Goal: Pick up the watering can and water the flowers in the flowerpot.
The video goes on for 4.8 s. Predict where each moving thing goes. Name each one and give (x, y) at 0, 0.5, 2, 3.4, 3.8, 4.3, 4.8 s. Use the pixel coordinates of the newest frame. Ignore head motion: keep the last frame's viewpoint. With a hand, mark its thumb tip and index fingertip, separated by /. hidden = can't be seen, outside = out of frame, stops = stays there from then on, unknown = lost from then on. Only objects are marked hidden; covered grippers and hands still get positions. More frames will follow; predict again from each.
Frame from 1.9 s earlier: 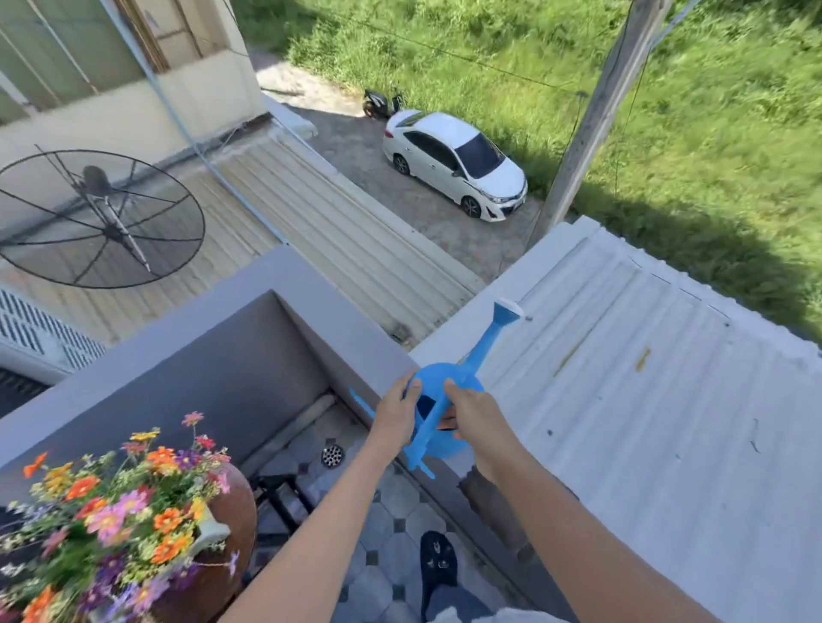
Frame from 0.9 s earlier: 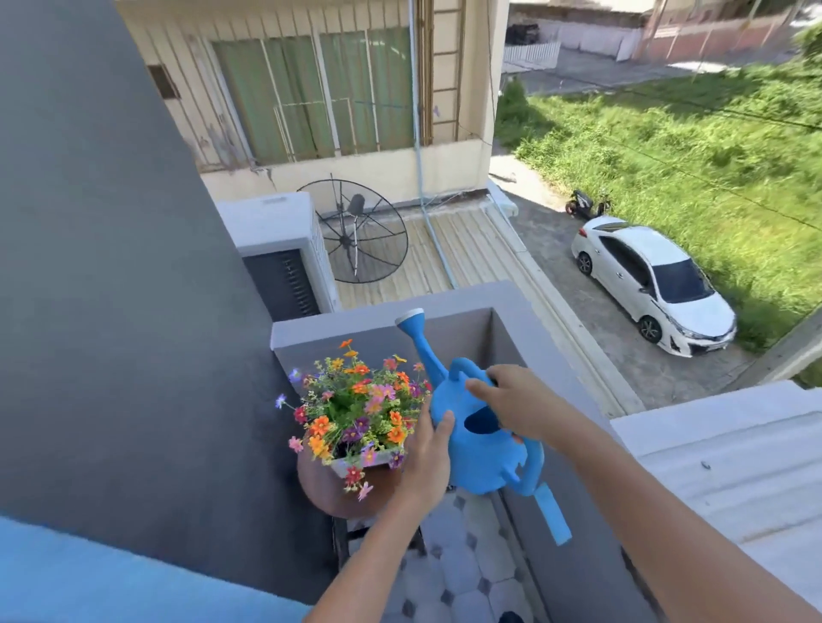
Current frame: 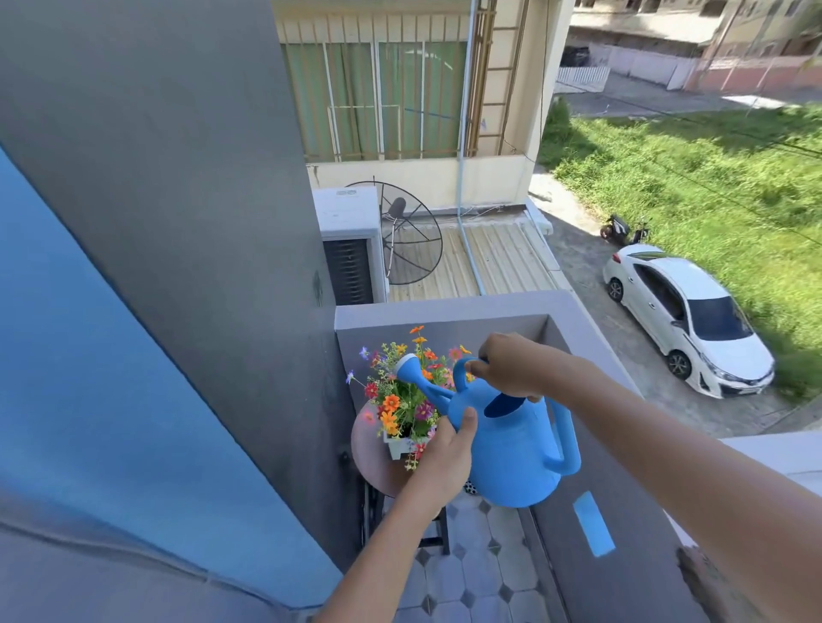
blue watering can: (509, 439) (530, 441) (533, 453) (632, 463) (606, 440) (574, 443) (587, 460)
left hand: (479, 402)/(484, 413) (496, 403)/(501, 420) (501, 423)/(500, 435) (588, 417)/(581, 431) (558, 401)/(561, 414) (527, 406)/(533, 424) (540, 425)/(535, 428)
right hand: (475, 354)/(489, 371) (504, 356)/(511, 365) (485, 369)/(503, 385) (571, 371)/(597, 386) (545, 352)/(577, 373) (512, 358)/(547, 378) (521, 373)/(563, 393)

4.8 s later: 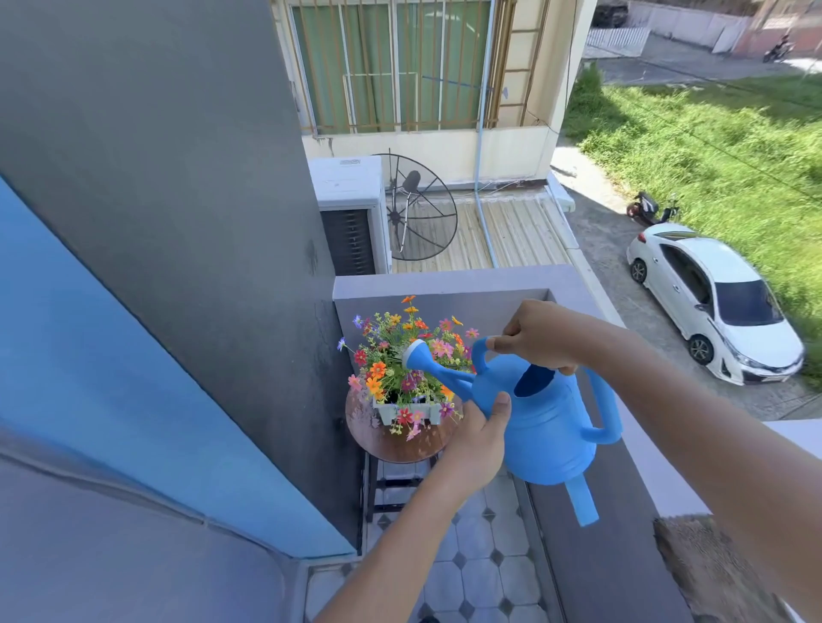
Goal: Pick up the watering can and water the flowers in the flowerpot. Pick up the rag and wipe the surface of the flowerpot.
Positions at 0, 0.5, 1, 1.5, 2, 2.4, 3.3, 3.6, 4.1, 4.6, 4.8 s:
blue watering can: (539, 417) (579, 415) (537, 393) (511, 392) (642, 398) (696, 408) (677, 424) stops
brown rag: (714, 572) (714, 572) (714, 572) (714, 572) (714, 572) (714, 572) (714, 572) (714, 572) (726, 572) (654, 492) (588, 472)
left hand: (506, 386)/(506, 392) (544, 379)/(542, 387) (512, 360)/(508, 364) (498, 359)/(498, 349) (654, 375)/(647, 376) (697, 387)/(693, 380) (684, 374)/(681, 375) (809, 402)/(811, 402) (714, 558)/(704, 521) (628, 489)/(628, 481) (568, 456)/(573, 450)
right hand: (492, 337)/(531, 356) (541, 327)/(546, 344) (517, 308)/(548, 341) (529, 329)/(521, 351) (685, 361)/(673, 369) (733, 384)/(713, 387) (738, 410)/(722, 413) (797, 495)/(785, 490) (757, 591)/(766, 580) (659, 508)/(671, 515) (594, 470)/(594, 479)

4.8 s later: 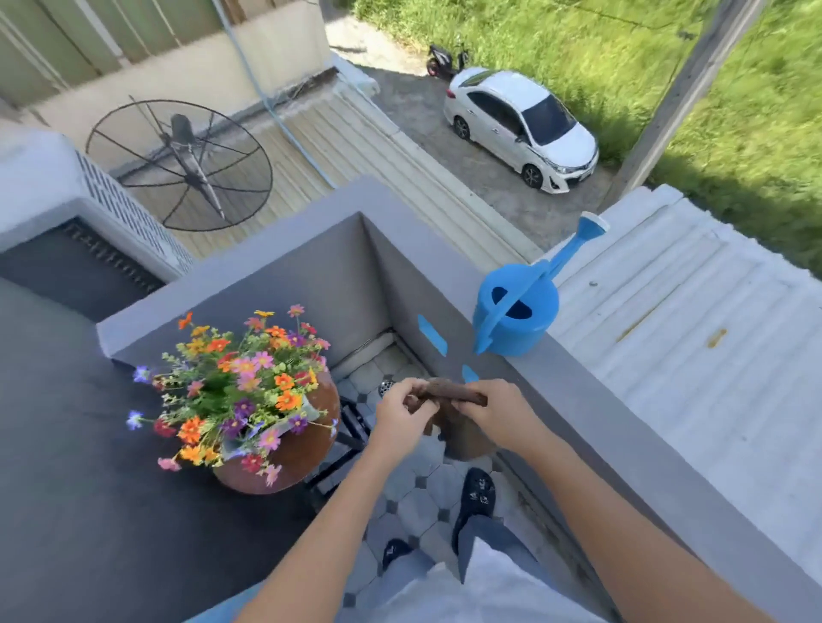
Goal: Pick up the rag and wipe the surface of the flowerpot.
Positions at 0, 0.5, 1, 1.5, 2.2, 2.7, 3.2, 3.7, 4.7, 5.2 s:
brown rag: (453, 411) (368, 421) (374, 391) (350, 361) (255, 302) (280, 326) (242, 314) (256, 242) (248, 282) (245, 329)
white flowerpot with colorful flowers: (242, 398) (242, 398) (244, 401) (223, 384) (175, 310) (173, 288) (162, 274) (170, 282) (158, 261) (147, 259)
left hand: (432, 404)/(434, 393) (303, 445)/(312, 447) (304, 427)/(308, 413) (259, 409)/(262, 402) (194, 364)/(205, 352) (190, 332)/(194, 330) (187, 314)/(200, 314) (203, 322)/(209, 320) (196, 304)/(214, 306) (180, 301)/(194, 303)
right hand: (458, 404)/(462, 414) (369, 408)/(381, 432) (369, 381)/(383, 405) (346, 346)/(336, 338) (250, 329)/(224, 309) (296, 337)/(268, 331) (246, 312)/(217, 300) (258, 229)/(238, 207) (231, 282)/(216, 263) (236, 306)/(209, 292)

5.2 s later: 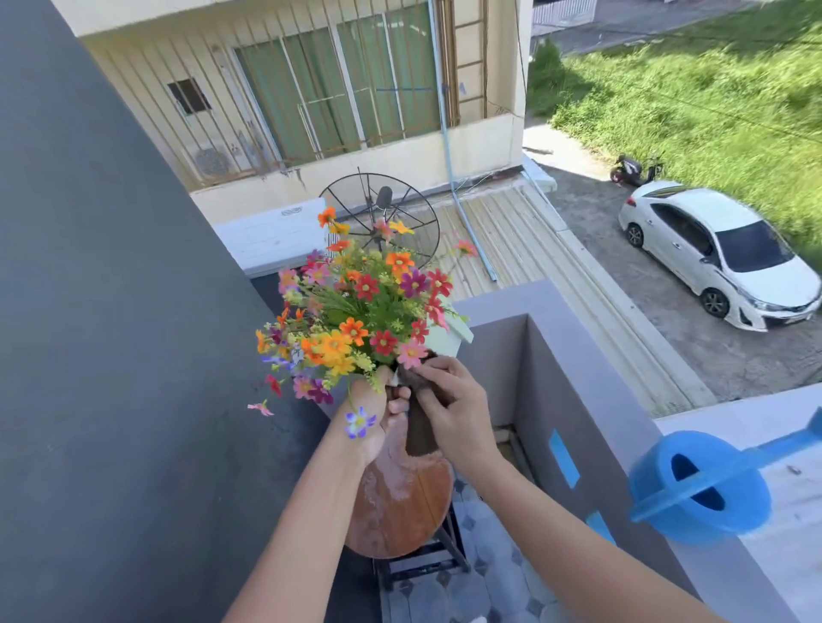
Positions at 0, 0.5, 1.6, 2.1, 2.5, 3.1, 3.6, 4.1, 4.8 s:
brown rag: (421, 409) (423, 399) (435, 384) (447, 414) (461, 362) (437, 349) (476, 327) (479, 384) (447, 390)
white flowerpot with colorful flowers: (366, 321) (363, 322) (364, 326) (361, 321) (381, 330) (358, 311) (363, 317) (390, 321) (387, 317)
left hand: (386, 370)/(397, 377) (392, 374)/(390, 375) (393, 383)/(383, 386) (392, 377)/(384, 378) (412, 386)/(403, 390) (391, 366)/(382, 373) (366, 367)/(362, 376) (355, 374)/(343, 391) (381, 374)/(398, 407)
right hand: (425, 389)/(410, 371) (429, 383)/(419, 367) (432, 386)/(417, 371) (447, 404)/(433, 398) (464, 332)/(455, 311) (426, 355)/(418, 338) (489, 287)/(492, 275) (452, 333)/(454, 338) (453, 342)/(458, 343)

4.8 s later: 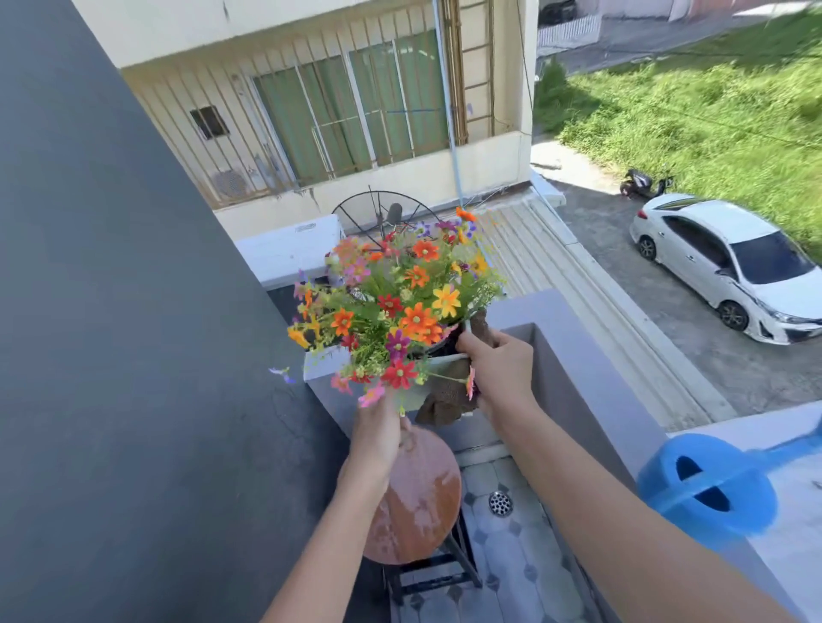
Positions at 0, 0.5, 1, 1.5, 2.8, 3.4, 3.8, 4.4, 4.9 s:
brown rag: (452, 389) (435, 395) (439, 391) (443, 385) (452, 361) (493, 352) (507, 383) (500, 401) (466, 401)
white flowerpot with colorful flowers: (396, 321) (373, 338) (375, 324) (374, 327) (375, 323) (397, 331) (412, 332) (417, 341) (421, 319)
left hand: (390, 375)/(406, 406) (417, 365)/(430, 394) (399, 380)/(405, 391) (397, 381)/(402, 382) (403, 375)/(409, 384) (375, 374)/(369, 381) (374, 377)/(362, 390) (369, 366)/(359, 383) (433, 386)/(448, 405)
right hand: (458, 344)/(462, 345) (433, 370)/(441, 380) (450, 345)/(441, 346) (445, 366)/(439, 372) (455, 337)/(448, 338) (492, 315)/(484, 313) (482, 321)/(476, 344) (487, 340)/(489, 342) (458, 348)/(475, 365)

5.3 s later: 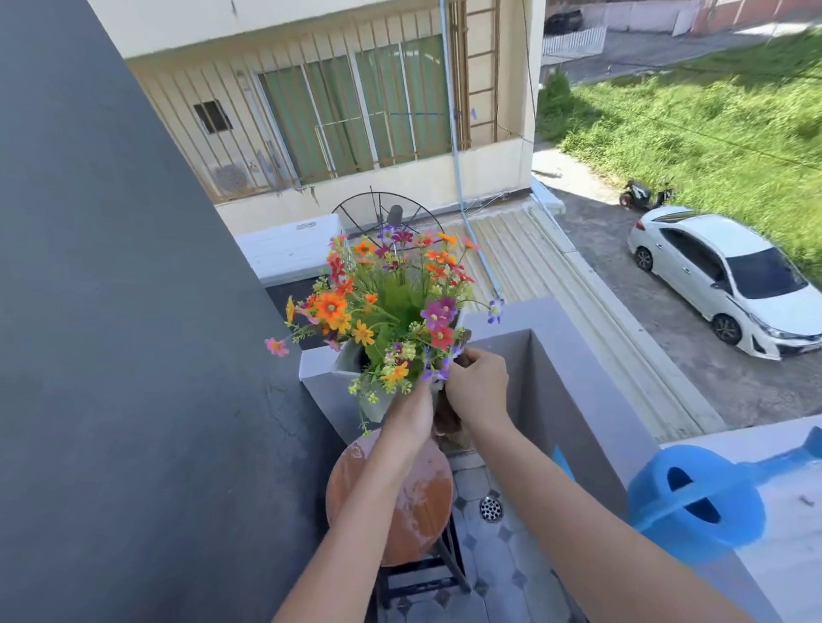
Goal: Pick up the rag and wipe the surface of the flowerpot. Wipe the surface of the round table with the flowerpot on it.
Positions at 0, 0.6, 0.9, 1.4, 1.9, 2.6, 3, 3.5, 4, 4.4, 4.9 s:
brown rag: (447, 411) (431, 433) (436, 395) (442, 375) (452, 368) (429, 406) (409, 443) (357, 517) (372, 502) (424, 458) (360, 497)
white flowerpot with colorful flowers: (392, 328) (386, 329) (372, 336) (373, 332) (371, 334) (359, 350) (331, 377) (308, 364) (314, 367) (318, 362) (315, 358)
left hand: (424, 365)/(445, 395) (409, 385)/(403, 424) (402, 402)/(400, 404) (397, 395)/(396, 396) (403, 397)/(421, 404) (379, 413)/(395, 419) (342, 445)/(351, 439) (320, 425)/(333, 417) (328, 416)/(338, 414) (330, 410)/(342, 405) (331, 401)/(340, 397)
right hand: (444, 362)/(457, 382) (435, 373)/(450, 394) (444, 375)/(428, 358) (442, 389)/(430, 358) (452, 359)/(450, 329) (437, 378)/(426, 359) (420, 416)/(404, 408) (369, 522)/(364, 516) (389, 527)/(375, 514) (436, 476)/(426, 467) (382, 508)/(362, 499)

